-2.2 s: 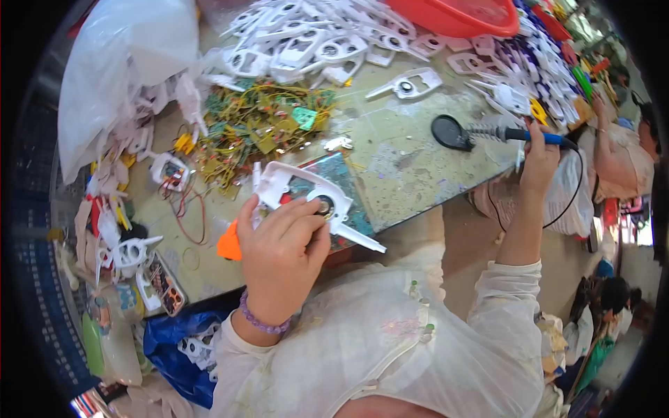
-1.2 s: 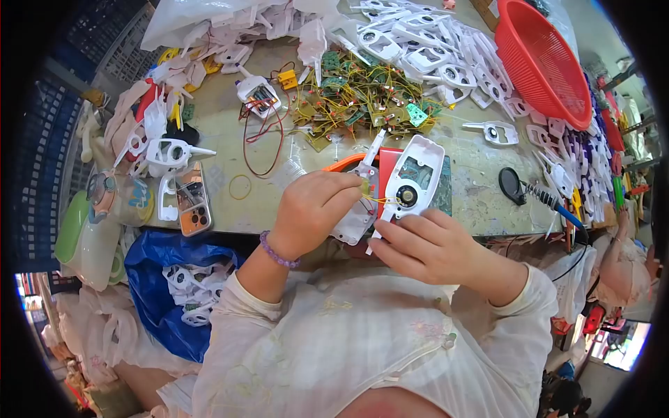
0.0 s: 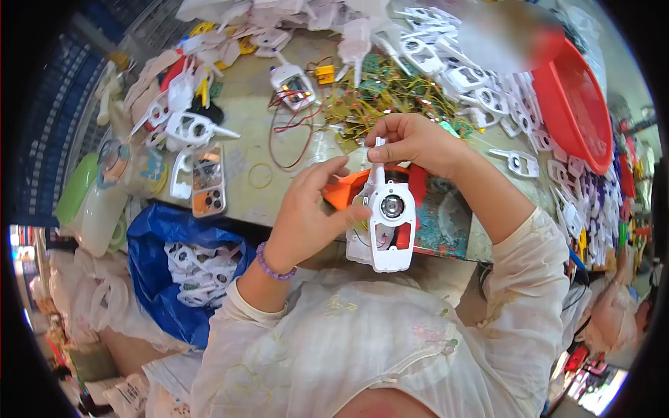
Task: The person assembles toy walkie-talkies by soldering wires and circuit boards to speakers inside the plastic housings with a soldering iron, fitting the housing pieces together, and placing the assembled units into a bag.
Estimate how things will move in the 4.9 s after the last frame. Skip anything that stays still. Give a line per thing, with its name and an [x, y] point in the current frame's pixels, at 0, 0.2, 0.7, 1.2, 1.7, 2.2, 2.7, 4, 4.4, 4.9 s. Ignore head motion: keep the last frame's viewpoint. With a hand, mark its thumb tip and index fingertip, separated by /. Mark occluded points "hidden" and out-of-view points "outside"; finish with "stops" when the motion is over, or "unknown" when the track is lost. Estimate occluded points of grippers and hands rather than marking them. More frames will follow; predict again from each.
white front housing with speaker: [392, 219] [347, 225] [195, 277] hidden hidden hidden hidden hidden hidden hidden
white back housing: [363, 228] [329, 239] [192, 284] hidden hidden hidden hidden hidden hidden hidden
small wired circuit board: [361, 218] [322, 206] hidden hidden hidden hidden hidden hidden hidden hidden
white back housing: hidden hidden hidden hidden hidden [307, 81] [375, 205] [382, 213] stops
white front housing with speaker: hidden hidden hidden hidden hidden hidden hidden [481, 214] [502, 213] [502, 213]
small wired circuit board: hidden hidden hidden hidden hidden hidden hidden hidden [349, 59] [448, 142]
left hand: [368, 212]/[343, 162] [357, 242]/[328, 178] [183, 293]/[186, 270] [264, 81]/[264, 72] [279, 49]/[270, 44] [270, 109]/[276, 86] [375, 246]/[374, 225] [381, 93]/[360, 78] [344, 70]/[343, 41] [420, 117]/[455, 137]
right hand: [370, 156]/[369, 147] [335, 150]/[339, 141] [381, 252]/[364, 217] [431, 269]/[433, 251] [468, 266]/[470, 259] [441, 223]/[452, 187] [415, 208]/[411, 197] [480, 176]/[481, 164] [493, 162]/[502, 145] [453, 159]/[472, 123]

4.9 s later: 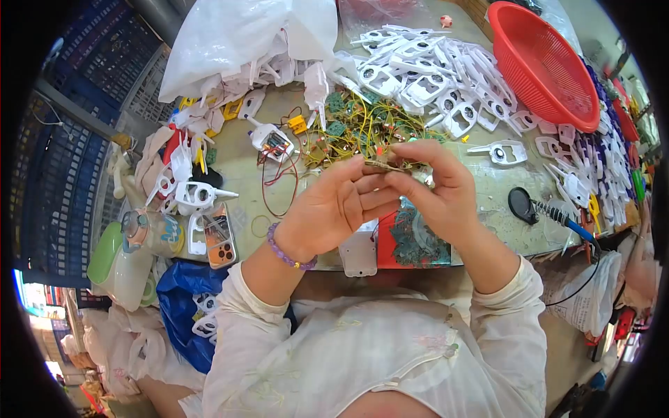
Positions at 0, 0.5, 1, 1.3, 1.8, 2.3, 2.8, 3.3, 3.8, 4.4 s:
blue-handled soldering iron: [569, 223] [569, 223] [569, 223] [569, 223] [569, 223] [569, 223] [569, 223] [572, 222] [559, 284] [465, 272]
small wired circuit board: [380, 166] [414, 212] [414, 212] [413, 206] [410, 211] stops
left hand: [347, 153]/[389, 158] [379, 234]/[376, 216] [383, 225]/[380, 215] [377, 228]/[375, 222] [384, 232]/[385, 225] [391, 234]/[393, 226] stops
right hand: [393, 179]/[396, 142] [427, 209]/[424, 196] [432, 218]/[435, 208] [403, 229]/[404, 216] [403, 264]/[404, 252] [420, 216]/[416, 190] [540, 216]/[544, 210] [578, 217]/[575, 216] [579, 319]/[576, 309] [475, 302]/[478, 287]

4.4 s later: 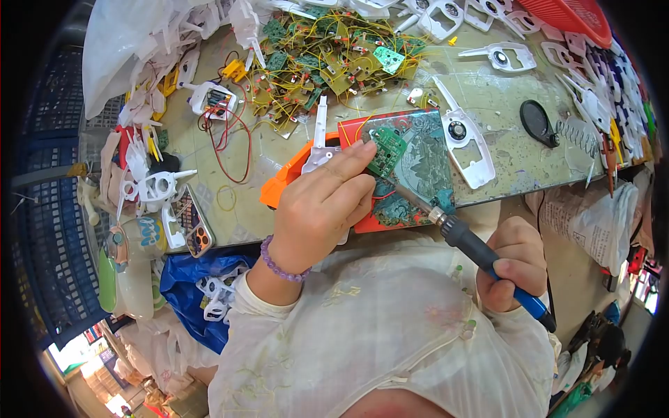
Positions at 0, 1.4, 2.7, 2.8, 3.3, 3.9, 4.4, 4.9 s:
blue-handled soldering iron: [476, 249] [398, 108] [408, 104] [406, 103] [402, 102] [487, 118] [489, 245] [476, 242]
right hand: [490, 287]/[495, 264] [397, 144]/[380, 131] [395, 148]/[389, 128] [397, 149]/[388, 129] [397, 147]/[383, 128] [480, 169]/[491, 108] [503, 275]/[503, 248] [483, 269]/[485, 248]

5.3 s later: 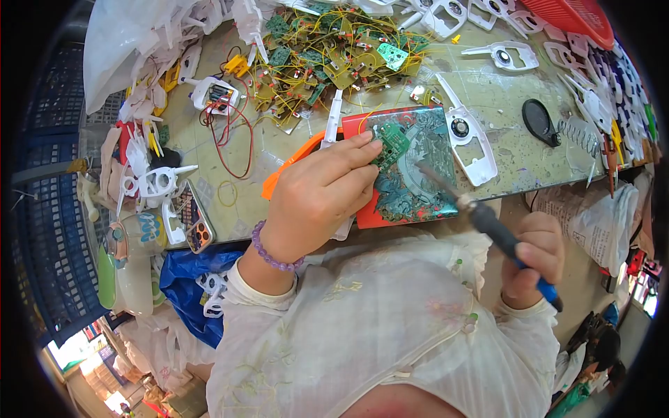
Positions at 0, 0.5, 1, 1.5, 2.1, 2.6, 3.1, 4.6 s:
blue-handled soldering iron: [502, 238] [642, 222] [601, 158] stops
white front housing with speaker: [468, 141] [468, 141] [468, 141] [468, 141] [468, 141] [468, 141] [468, 142] [391, 154]
small wired circuit board: [389, 145] [389, 146] [393, 143] [382, 147] [296, 182] hidden hidden hidden
left hand: [365, 184]/[367, 171] [366, 175]/[372, 169] [367, 178]/[373, 167] [385, 161]/[390, 111] [296, 204]/[283, 155] [321, 211]/[321, 185] [324, 191]/[324, 182] [386, 189]/[390, 187]
right hand: [521, 283]/[519, 248] [654, 231]/[647, 231] [613, 160]/[617, 157] [520, 184]/[533, 165] [352, 188]/[340, 137] [335, 228]/[317, 220] [485, 126]/[484, 113] [585, 188]/[592, 177]

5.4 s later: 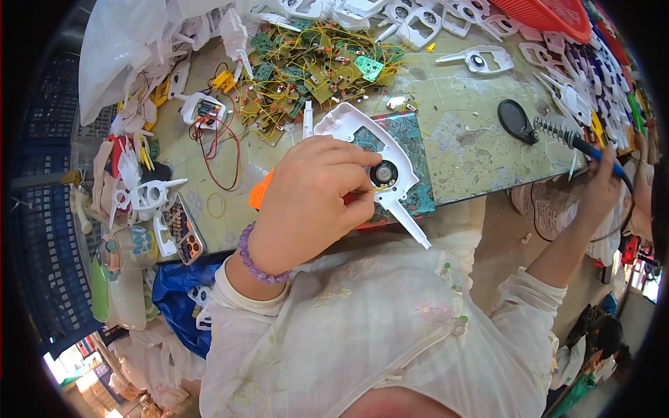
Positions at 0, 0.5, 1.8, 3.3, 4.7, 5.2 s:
blue-handled soldering iron: [589, 149] [484, 264] [502, 247] [490, 232] [491, 230] [617, 202]
left hand: [362, 191]/[361, 187] [361, 191]/[356, 190] [362, 192]/[358, 193] [371, 194]/[369, 195] [377, 192]/[376, 188] [379, 193]/[379, 191]
right hand: [607, 148]/[599, 146] [521, 324]/[526, 283] [542, 315]/[543, 272] [539, 283]/[530, 245] [542, 286]/[533, 247] [640, 229]/[635, 224]

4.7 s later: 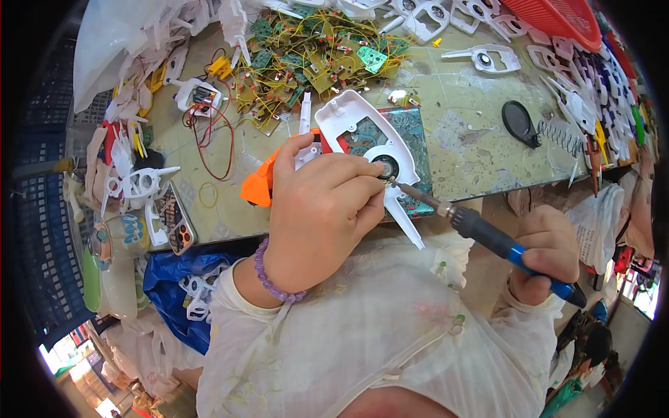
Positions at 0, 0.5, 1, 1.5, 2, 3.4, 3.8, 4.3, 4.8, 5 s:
blue-handled soldering iron: [494, 240] [617, 214] [585, 152] [570, 154] stops
white back housing: [307, 157] [307, 157] [307, 157] [307, 157] [307, 157] [262, 222] [267, 220] [302, 253] [243, 290] [171, 318]
white front housing with speaker: [371, 149] [379, 152] [345, 169] [345, 169] [334, 167] [260, 211] [256, 212] [270, 265] [222, 295] [166, 308]
red and teal flat box: [383, 165] [383, 165] [383, 165] [383, 165] [383, 165] [383, 165] [383, 165] [383, 165] [356, 158] [362, 164]
left hand: [375, 190]/[374, 185] [377, 191]/[377, 189] outside/[473, 396] [429, 396]/[466, 379] [421, 356]/[452, 345] [228, 191]/[247, 177] [276, 221]/[246, 167] [287, 223]/[281, 196] [224, 263]/[226, 228] [173, 301]/[169, 280]
right hand: [540, 300]/[534, 258] [637, 244]/[632, 239] [601, 150]/[590, 152] [446, 226]/[417, 207] [422, 231]/[400, 214] [290, 125]/[302, 115] [291, 127]/[293, 117] [261, 163]/[252, 148] [366, 227]/[291, 144] [362, 227]/[304, 142]

